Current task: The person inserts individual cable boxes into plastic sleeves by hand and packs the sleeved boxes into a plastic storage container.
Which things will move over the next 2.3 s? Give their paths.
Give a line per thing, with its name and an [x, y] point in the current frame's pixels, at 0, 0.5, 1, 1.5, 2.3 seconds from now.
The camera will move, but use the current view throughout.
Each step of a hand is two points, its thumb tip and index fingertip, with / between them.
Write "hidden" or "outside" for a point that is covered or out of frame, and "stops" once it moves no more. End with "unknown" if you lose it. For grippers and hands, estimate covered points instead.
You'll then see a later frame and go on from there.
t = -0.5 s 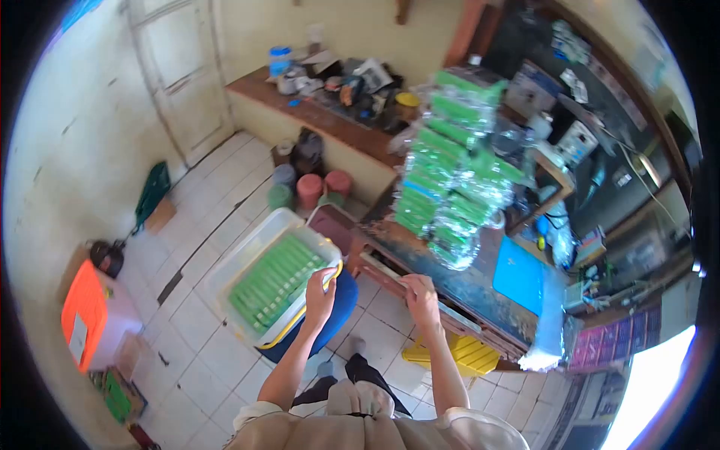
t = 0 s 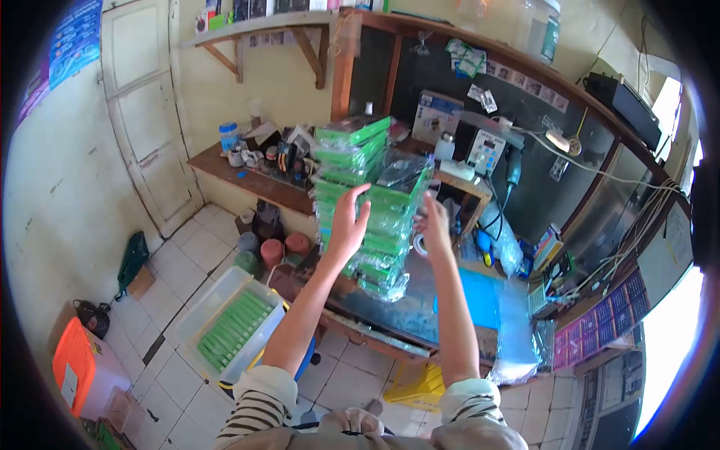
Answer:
green and black cable box in clear plastic sleeve: [403, 174] [413, 175] [454, 233] [500, 307] [487, 302]
left hand: [370, 201]/[368, 186] [393, 212]/[388, 196] [444, 239]/[434, 205] [449, 272]/[444, 273] [476, 311]/[471, 287]
right hand: [427, 195]/[425, 200] [422, 198]/[419, 199] [472, 264]/[472, 253] [531, 311]/[534, 305] [521, 281]/[518, 280]

